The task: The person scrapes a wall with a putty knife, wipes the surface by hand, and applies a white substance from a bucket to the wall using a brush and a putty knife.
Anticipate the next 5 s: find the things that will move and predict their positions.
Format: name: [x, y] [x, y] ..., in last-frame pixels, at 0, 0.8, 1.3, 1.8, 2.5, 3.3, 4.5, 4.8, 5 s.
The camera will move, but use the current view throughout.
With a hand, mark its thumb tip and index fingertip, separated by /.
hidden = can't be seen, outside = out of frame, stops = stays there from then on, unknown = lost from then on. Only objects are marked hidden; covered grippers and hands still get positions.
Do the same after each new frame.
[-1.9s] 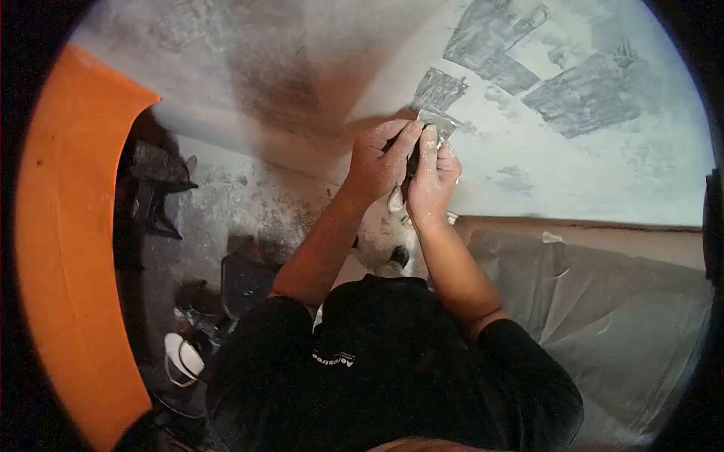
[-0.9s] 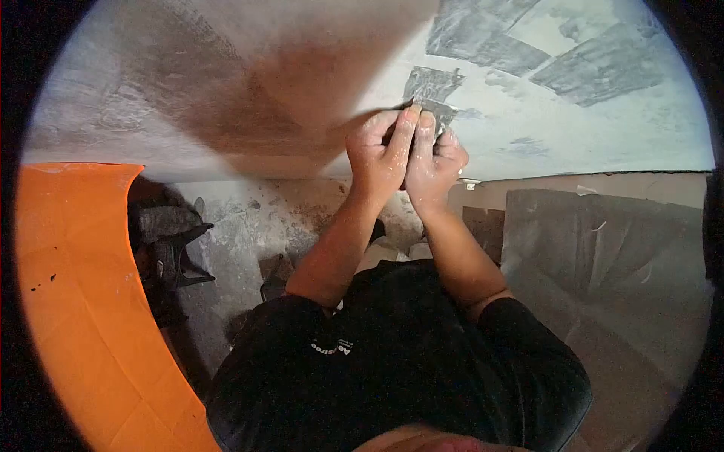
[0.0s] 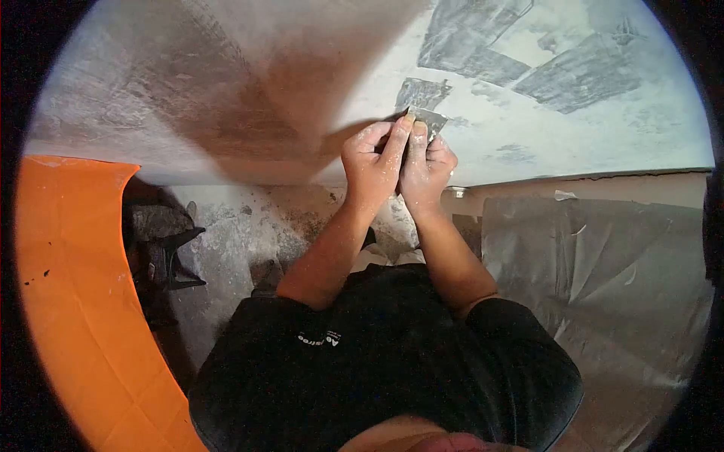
metal putty knife: [421, 131] [428, 125] [449, 200] [450, 227] [423, 221] [427, 231] [425, 235] [444, 190] [447, 176]
left hand: [406, 121]/[406, 125] [410, 117]/[410, 120] [408, 151]/[374, 106] [390, 153]/[417, 102] [409, 199]/[408, 206] [409, 116]/[303, 32] [397, 96]/[310, 61] [398, 157]/[395, 148] [431, 157]/[434, 156]
right hand: [415, 127]/[404, 131] [420, 122]/[407, 128] [459, 185]/[438, 197] [461, 210]/[441, 225] [409, 220]/[404, 214] [415, 232]/[413, 233] [422, 220]/[410, 223] [451, 169]/[438, 170] [451, 159]/[443, 161]

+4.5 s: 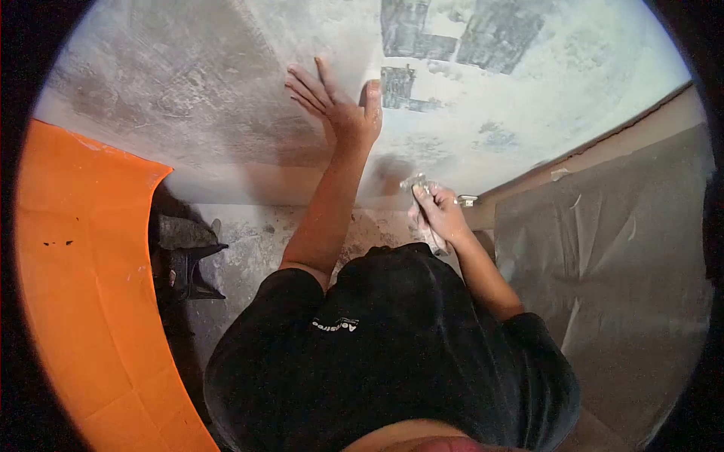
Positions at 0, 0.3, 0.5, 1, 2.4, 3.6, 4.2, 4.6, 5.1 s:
metal putty knife: [421, 206] [430, 160] [431, 147] [430, 139] [431, 134] [415, 142] [409, 135] [409, 131] [411, 129]
left hand: [382, 85]/[319, 59] [390, 135]/[388, 130] [415, 131]/[419, 133] [423, 129]/[424, 129] [419, 127]/[424, 132] [409, 127]/[420, 132] [406, 123]/[411, 131] stops
right hand: [416, 190]/[407, 197] [433, 141]/[425, 145] [432, 133]/[426, 136] [433, 123]/[427, 132] [429, 124]/[424, 125] [422, 129]/[413, 132] [420, 124]/[405, 133] stops

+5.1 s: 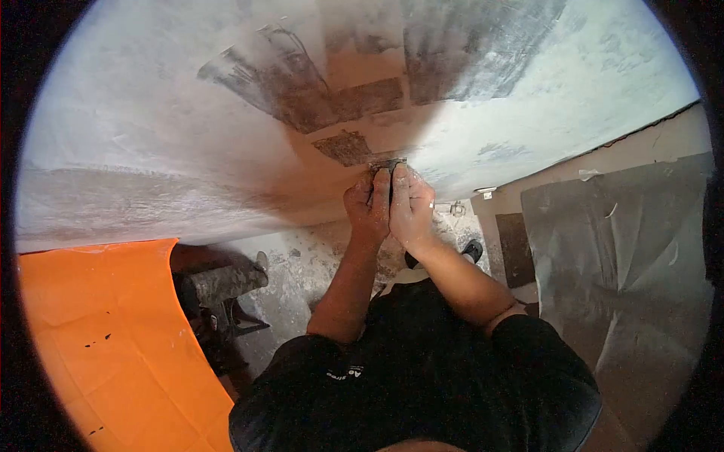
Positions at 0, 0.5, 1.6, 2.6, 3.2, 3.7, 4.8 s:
metal putty knife: [390, 179] [388, 177] [388, 176] [386, 171] [395, 185] [436, 258] [453, 255]
left hand: [380, 172]/[388, 182] [377, 170]/[387, 180] [375, 172]/[382, 177] [377, 168]/[384, 177] [386, 174]/[392, 177] [421, 224]/[425, 224] [450, 254]/[448, 222]
right hand: [400, 168]/[388, 183] [400, 163]/[388, 177] [396, 167]/[385, 181] [396, 163]/[381, 172] [403, 172]/[385, 183] [436, 247]/[432, 264] [456, 235]/[436, 240]

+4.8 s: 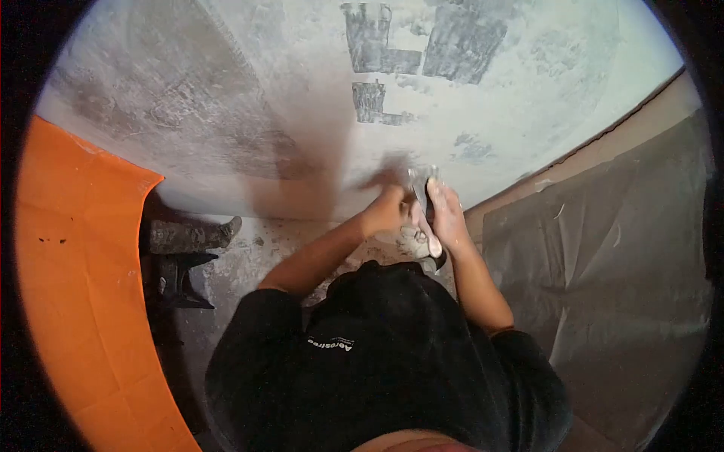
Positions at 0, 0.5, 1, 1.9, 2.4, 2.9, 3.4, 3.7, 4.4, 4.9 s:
metal putty knife: [424, 203] [387, 159] [386, 155] [390, 140] [388, 142] [415, 162] [429, 190] [393, 165] [386, 155] [385, 152]
left hand: [417, 225]/[419, 203] [386, 138]/[396, 145] [385, 131]/[392, 143] [387, 122]/[390, 137] [384, 124]/[384, 143] [404, 122]/[403, 137] [373, 140]/[387, 152] [383, 135]/[396, 140] stops
right hand: [430, 183]/[412, 191] [389, 144]/[377, 163] [391, 138]/[380, 157] [393, 127]/[382, 147] [390, 129]/[380, 146] [438, 152]/[404, 165] [445, 178]/[416, 188] [398, 145]/[385, 157] [394, 140]/[380, 137] [392, 142]/[377, 141]

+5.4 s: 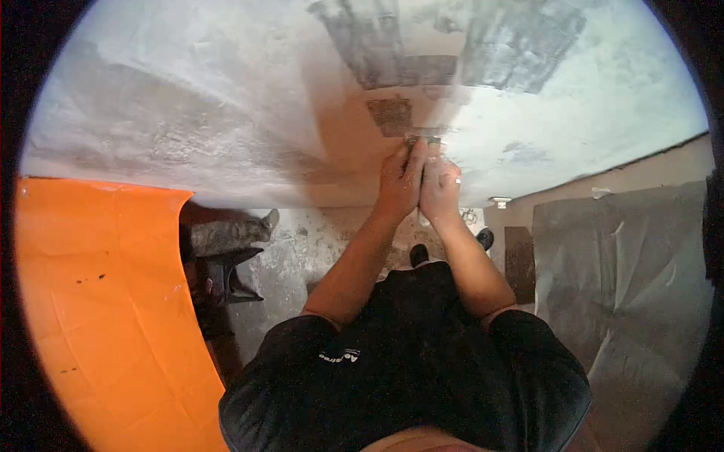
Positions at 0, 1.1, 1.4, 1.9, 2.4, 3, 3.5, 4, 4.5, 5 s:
metal putty knife: [424, 163] [425, 158] [425, 157] [425, 178] [425, 172] [426, 160] [428, 157] [428, 152] [427, 176] [486, 231]
left hand: [422, 145]/[428, 151] [420, 137]/[427, 145] [420, 137]/[426, 145] [413, 144]/[430, 167] [424, 145]/[434, 165] [422, 143]/[430, 161] [423, 143]/[431, 152] [422, 135]/[431, 156] [433, 159]/[438, 172] [434, 133]/[427, 153]
right hand: [426, 154]/[412, 153] [430, 145]/[418, 159] [430, 146]/[419, 158] [431, 172]/[414, 182] [433, 166]/[420, 172] [432, 160]/[421, 163] [430, 159]/[422, 160] [433, 152]/[421, 150] [436, 170]/[422, 174] [489, 220]/[476, 233]

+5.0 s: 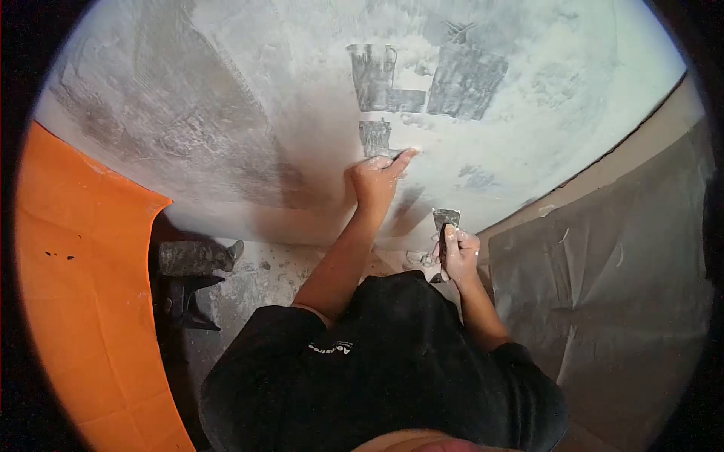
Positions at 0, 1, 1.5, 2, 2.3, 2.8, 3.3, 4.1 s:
metal putty knife: [445, 237] [425, 227] [416, 241] [432, 241] [426, 219] [449, 234] [435, 253] [382, 375]
left hand: [405, 156]/[398, 173] [372, 183]/[380, 193] [410, 214]/[408, 213] [384, 208]/[379, 210] [401, 198]/[401, 194] [423, 155]/[420, 184] [407, 227]/[408, 236] [407, 380]/[387, 370]
right hand: [447, 227]/[436, 240] [427, 215]/[419, 226] [407, 239]/[407, 249] [424, 231]/[422, 240] [423, 206]/[417, 216] [451, 219]/[443, 231] [438, 238]/[429, 246] [381, 365]/[384, 361]

